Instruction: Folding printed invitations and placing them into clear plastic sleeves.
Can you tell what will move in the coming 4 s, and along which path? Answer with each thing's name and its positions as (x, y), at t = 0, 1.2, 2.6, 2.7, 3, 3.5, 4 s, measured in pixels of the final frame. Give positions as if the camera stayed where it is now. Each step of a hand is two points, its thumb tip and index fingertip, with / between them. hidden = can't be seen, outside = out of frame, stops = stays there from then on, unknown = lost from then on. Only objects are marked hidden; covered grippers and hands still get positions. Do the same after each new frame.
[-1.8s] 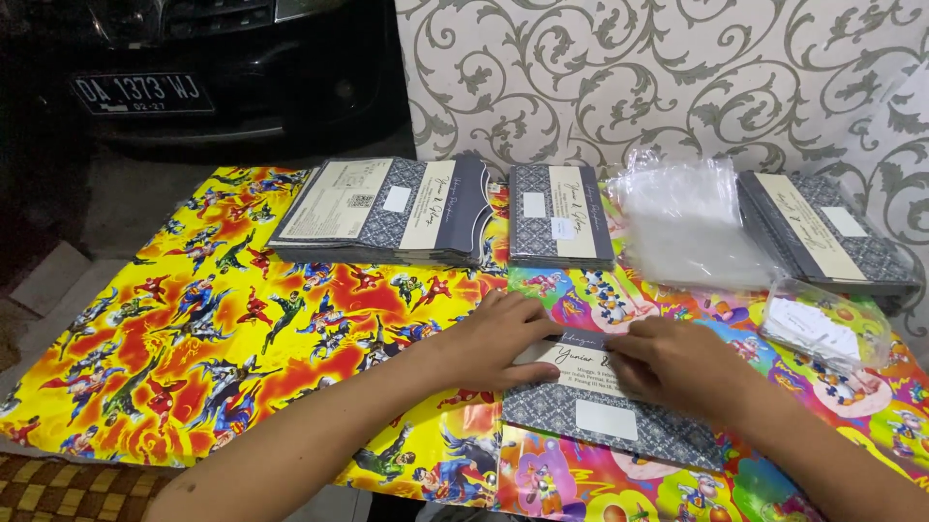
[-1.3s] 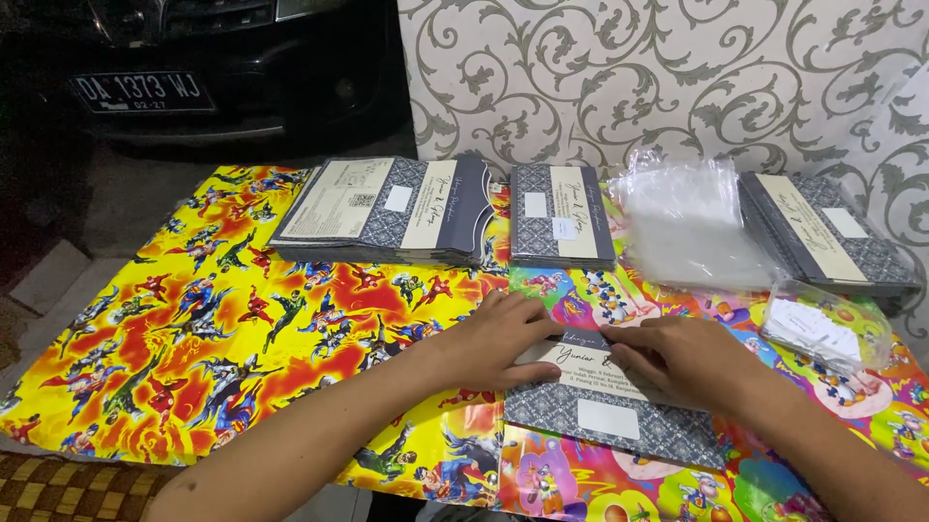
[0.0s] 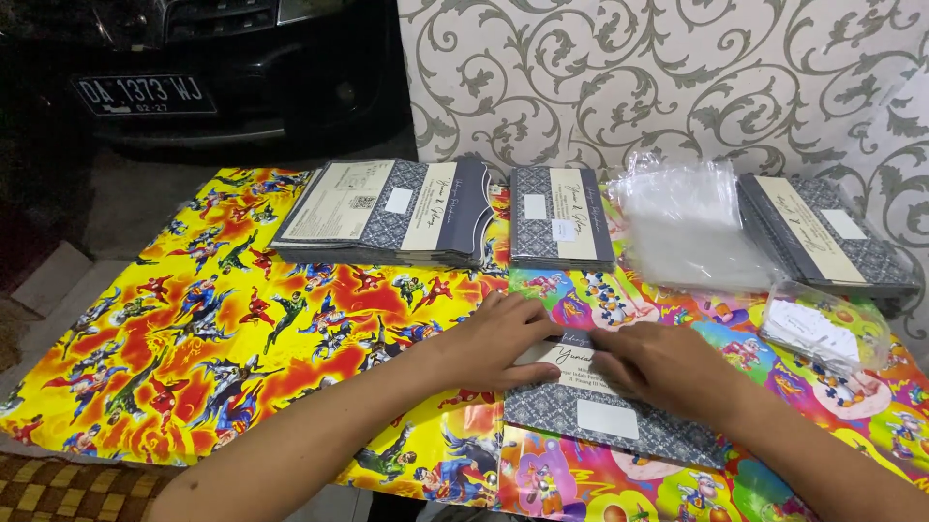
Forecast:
left hand: (561, 374)/(558, 336) (559, 375)/(558, 336) (519, 426)/(555, 329) (513, 425)/(549, 329) stops
right hand: (597, 355)/(588, 349) (599, 359)/(589, 347) (707, 454)/(644, 376) (721, 454)/(653, 380) (720, 454)/(654, 379) (720, 468)/(650, 381) (722, 471)/(650, 382)

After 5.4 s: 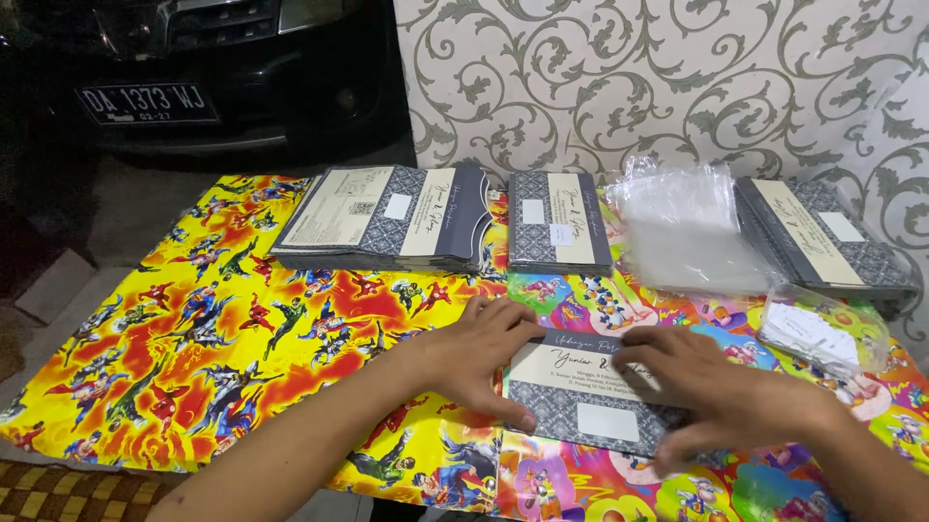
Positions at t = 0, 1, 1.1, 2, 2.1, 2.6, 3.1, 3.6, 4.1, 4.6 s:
navy and cream folded invitation: (610, 396) (610, 397) (609, 396) (609, 396) (609, 396) (608, 396) (609, 394) (591, 394) stops
left hand: (528, 425)/(547, 336) (534, 436)/(563, 343) (532, 435)/(563, 343) (533, 433)/(563, 342) (532, 435)/(564, 342) (519, 434)/(555, 342) (530, 430)/(549, 342) (559, 432)/(563, 349) (555, 428)/(567, 339) (518, 437)/(551, 342)
right hand: (651, 473)/(616, 372) (610, 449)/(586, 365) (615, 451)/(585, 365) (626, 457)/(592, 368) (626, 455)/(593, 368) (686, 464)/(629, 369) (675, 468)/(633, 374) (586, 447)/(559, 357) (603, 453)/(572, 365) (684, 458)/(620, 374)

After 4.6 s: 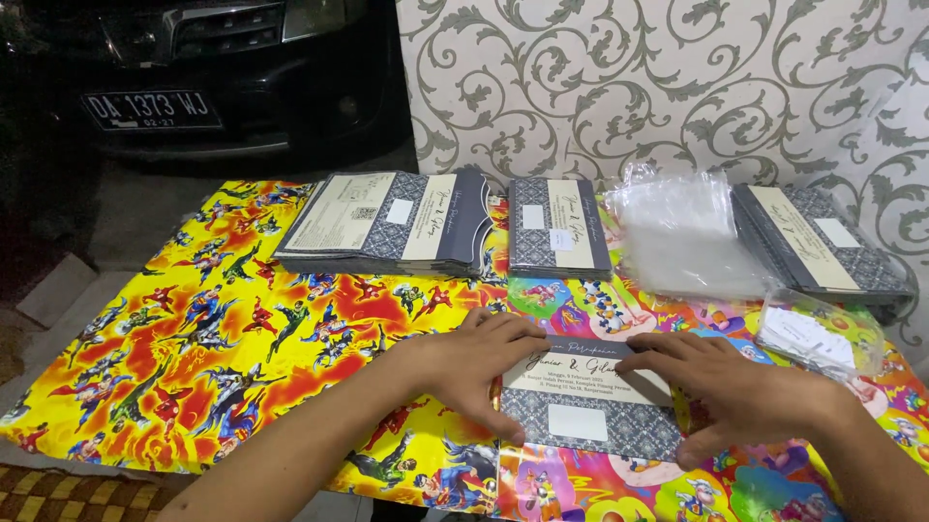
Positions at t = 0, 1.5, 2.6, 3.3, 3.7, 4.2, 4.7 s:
navy and cream folded invitation: (586, 394) (600, 378) (598, 378) (592, 379) (590, 380) (589, 379) (595, 374)
left hand: (517, 439)/(551, 346) (529, 428)/(554, 343) (526, 429)/(548, 336) (552, 432)/(565, 342) (534, 430)/(549, 340) (527, 418)/(543, 333) (540, 409)/(552, 324)
right hand: (683, 461)/(619, 378) (649, 432)/(619, 358) (660, 433)/(614, 353) (582, 433)/(561, 349) (619, 436)/(588, 353) (667, 428)/(634, 337) (667, 295)/(664, 260)

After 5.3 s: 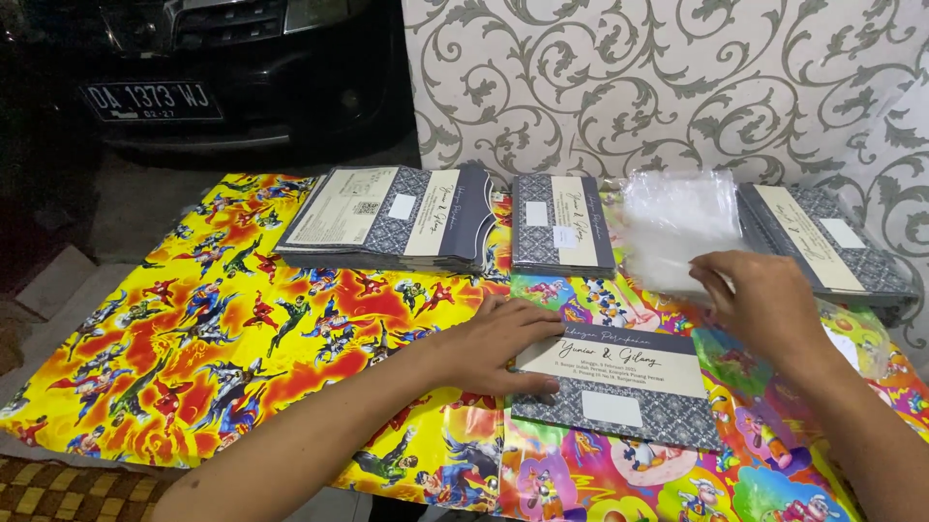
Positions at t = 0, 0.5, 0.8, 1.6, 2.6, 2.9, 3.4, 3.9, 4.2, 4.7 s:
clear plastic sleeve: (685, 235) (688, 239) (680, 238) (613, 335) (603, 311) (602, 317) (587, 325) (592, 326) (592, 326) (593, 312)
left hand: (554, 386)/(565, 333) (553, 384)/(564, 335) (554, 383)/(564, 332) (544, 310)/(506, 225) (527, 297)/(532, 287) (523, 291)/(527, 282) (522, 284)/(527, 280) stops
right hand: (696, 275)/(697, 268) (666, 304)/(666, 293) (716, 251)/(711, 243) (710, 310)/(690, 304) (679, 293)/(676, 251) (690, 277)/(682, 250) (660, 314)/(651, 317) (669, 310)/(655, 292) (668, 311)/(656, 297) (669, 312)/(664, 289)

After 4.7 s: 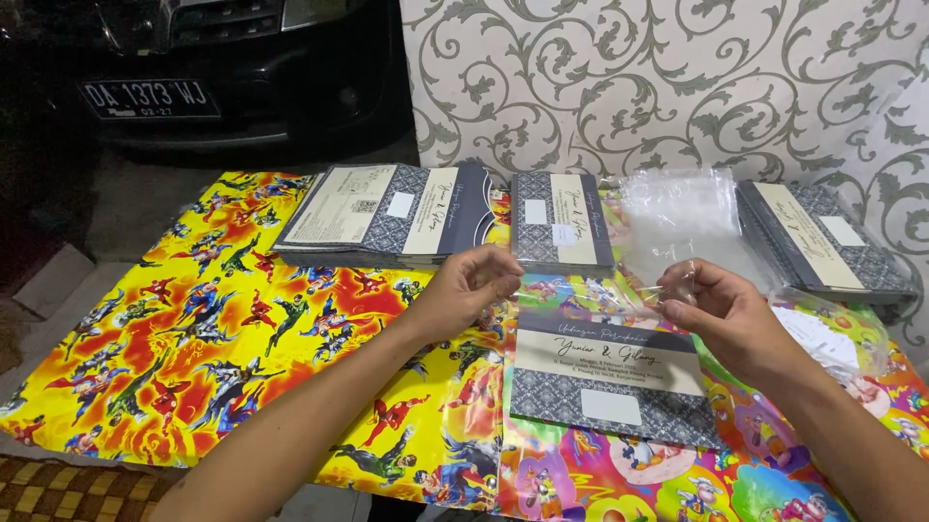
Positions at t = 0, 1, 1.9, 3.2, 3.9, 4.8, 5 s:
clear plastic sleeve: (592, 312) (607, 292) (611, 301) (589, 325) (567, 388) (551, 436) (551, 437)
left hand: (518, 280)/(522, 277) (516, 279)/(520, 273) (512, 275)/(519, 279) (425, 226)/(491, 275) (547, 379)/(565, 356) (537, 406)/(573, 391) (538, 406)/(548, 396)
right hand: (668, 311)/(663, 288) (712, 269)/(706, 258) (724, 253)/(727, 256) (665, 309)/(662, 281) (606, 377)/(594, 373) (586, 417)/(577, 411) (584, 415)/(576, 408)

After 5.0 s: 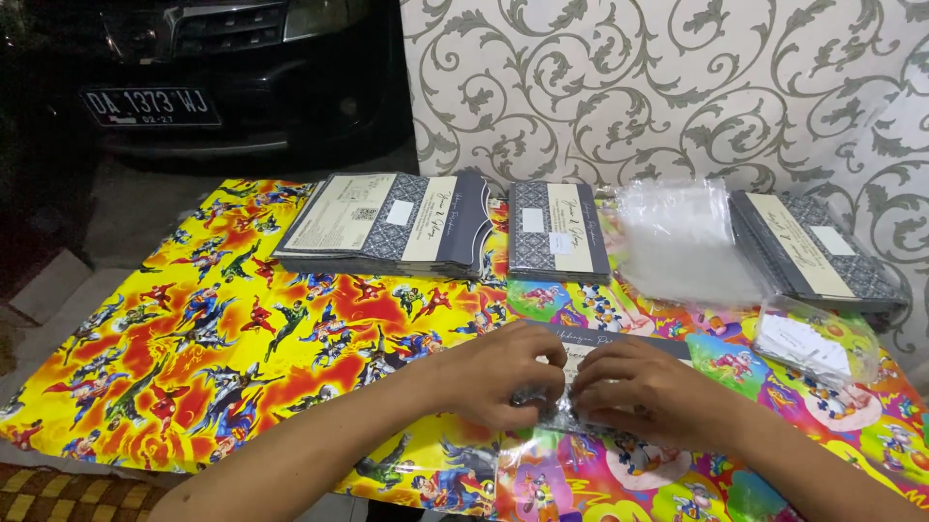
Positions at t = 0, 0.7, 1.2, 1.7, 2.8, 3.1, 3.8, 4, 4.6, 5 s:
navy and cream folded invitation: (602, 384) (617, 389) (705, 249) (703, 240) (593, 376) (613, 320) (643, 259) (630, 271) (626, 280) (651, 260)
clear plastic sleeve: (549, 442) (479, 421) (465, 430) (481, 444) (501, 456) (501, 452) (508, 451) (508, 447) (504, 430) (510, 415)
left hand: (536, 412)/(546, 402) (501, 351)/(501, 345) (519, 341)/(509, 344) (553, 366)/(551, 354) (539, 383)/(514, 384) (546, 390)/(546, 371) (561, 383)/(563, 369) (561, 379)/(561, 366) (519, 341)/(502, 322) (515, 312)/(513, 314)
right hand: (582, 421)/(573, 414) (609, 377)/(607, 312) (730, 268)/(753, 263) (703, 282)/(740, 339) (606, 345)/(611, 309) (641, 301)/(644, 279) (654, 289)/(659, 296) (641, 300)/(637, 297) (636, 308)/(644, 286) (659, 296)/(690, 327)

